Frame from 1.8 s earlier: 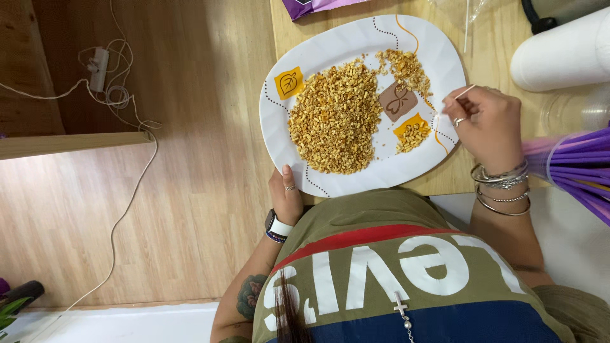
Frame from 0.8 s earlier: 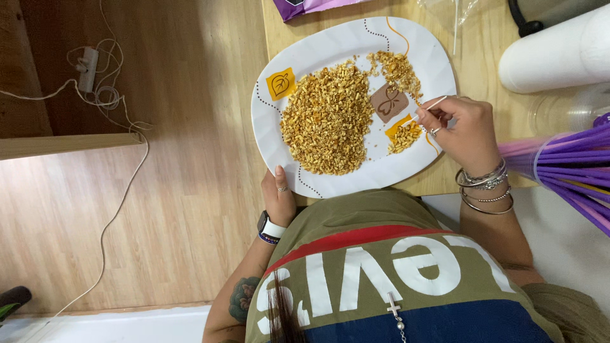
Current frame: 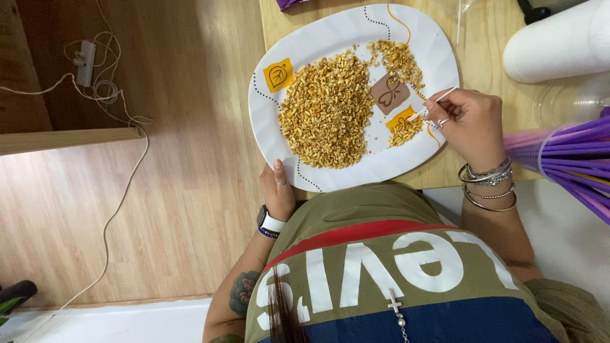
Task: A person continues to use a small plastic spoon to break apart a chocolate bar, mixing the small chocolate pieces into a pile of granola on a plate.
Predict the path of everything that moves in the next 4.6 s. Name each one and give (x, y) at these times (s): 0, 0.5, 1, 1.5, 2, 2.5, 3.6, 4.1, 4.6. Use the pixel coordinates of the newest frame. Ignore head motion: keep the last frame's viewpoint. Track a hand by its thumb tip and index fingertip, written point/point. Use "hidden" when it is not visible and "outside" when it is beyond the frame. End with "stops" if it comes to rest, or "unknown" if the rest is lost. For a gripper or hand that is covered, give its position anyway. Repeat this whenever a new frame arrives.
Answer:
small white plastic spoon: (431, 105) (429, 105) (427, 104) (425, 102) (430, 98) (434, 84) (401, 139) (395, 134) (408, 95)
right hand: (430, 109)/(430, 112) (426, 109)/(427, 109) (424, 108)/(426, 110) (421, 105)/(422, 107) (426, 99)/(426, 104) (432, 85)/(430, 88) (395, 142)/(395, 140) (394, 136)/(392, 136) (402, 101)/(405, 101)

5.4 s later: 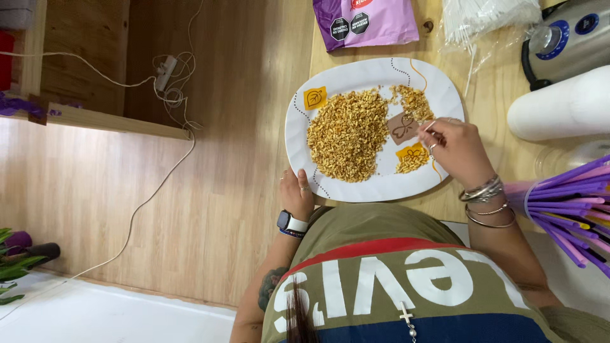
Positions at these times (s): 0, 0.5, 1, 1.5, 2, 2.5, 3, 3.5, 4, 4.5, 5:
small white plastic spoon: (421, 131) (429, 126) (405, 136) (407, 126) (410, 123) (408, 115) (412, 115) (424, 112) (421, 106) (403, 115) (401, 122)
right hand: (422, 137)/(420, 134) (427, 129)/(427, 129) (397, 141)/(399, 140) (401, 131)/(405, 130) (405, 126)/(406, 125) (405, 117)/(406, 118) (409, 118)/(411, 116) (419, 117)/(420, 115) (415, 109)/(415, 108) (405, 117)/(402, 118) (402, 125)/(400, 127)

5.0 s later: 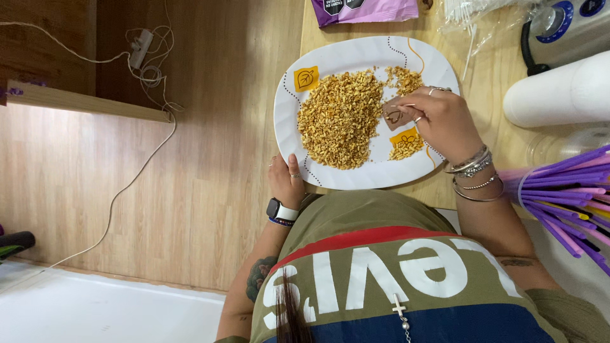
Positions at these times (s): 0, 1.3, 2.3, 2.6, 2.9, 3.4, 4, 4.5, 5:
small white plastic spoon: (398, 106) (401, 107) (401, 102) (403, 89) (402, 89) (396, 103) (408, 112) (412, 122) (413, 146)
right hand: (400, 109)/(397, 111) (397, 111)/(398, 109) (400, 106)/(398, 105) (396, 96)/(396, 95) (397, 94)/(398, 94) (393, 107)/(393, 108) (402, 116)/(403, 116) (407, 124)/(408, 124) (411, 149)/(409, 148)

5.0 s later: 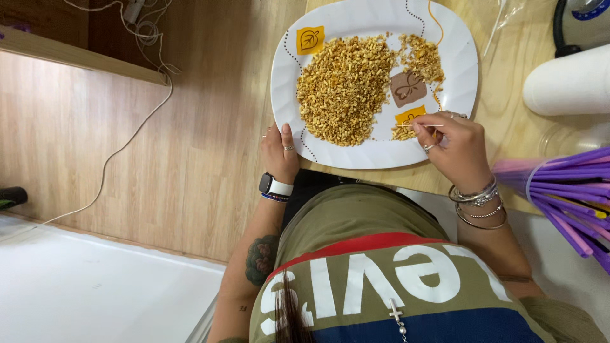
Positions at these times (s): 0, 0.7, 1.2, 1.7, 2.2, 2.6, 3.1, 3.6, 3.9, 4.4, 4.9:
small white plastic spoon: (419, 125) (395, 133) (394, 131) (396, 135) (415, 133) (410, 129) (404, 125) (419, 106) (393, 126) (409, 106) (411, 101)
right hand: (416, 128)/(415, 127) (391, 135)/(389, 134) (389, 134)/(387, 132) (394, 138)/(392, 136) (409, 138)/(404, 135) (404, 134)/(396, 134) (397, 134)/(395, 132) (407, 112)/(405, 108) (386, 132)/(382, 132) (400, 114)/(398, 111) (403, 109)/(399, 108)

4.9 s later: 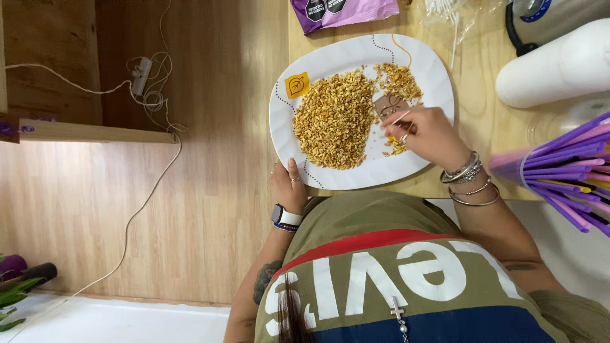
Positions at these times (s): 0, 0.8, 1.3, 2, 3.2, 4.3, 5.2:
small white plastic spoon: (396, 121) (403, 115) (412, 98) (402, 98) (400, 118) (405, 136) (382, 156)
right hand: (390, 129)/(386, 128) (397, 127)/(395, 123) (413, 104)/(408, 100) (402, 107)/(400, 102) (409, 125)/(392, 120) (401, 140)/(401, 140) (374, 159)/(376, 160)

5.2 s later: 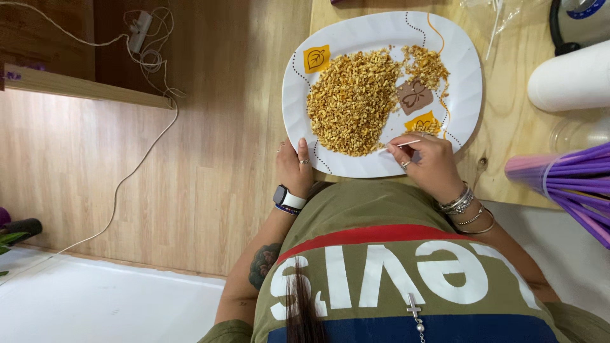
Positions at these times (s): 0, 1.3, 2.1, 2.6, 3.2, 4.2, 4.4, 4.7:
small white plastic spoon: (399, 146) (412, 129) (433, 122) (436, 118) (435, 124) (425, 129) (403, 140) (398, 140)
right hand: (390, 148)/(391, 149) (402, 132)/(402, 132) (423, 125)/(421, 126) (423, 118)/(424, 120) (426, 124)/(429, 125) (410, 133)/(411, 133) (395, 145)/(396, 142) (392, 144)/(390, 144)

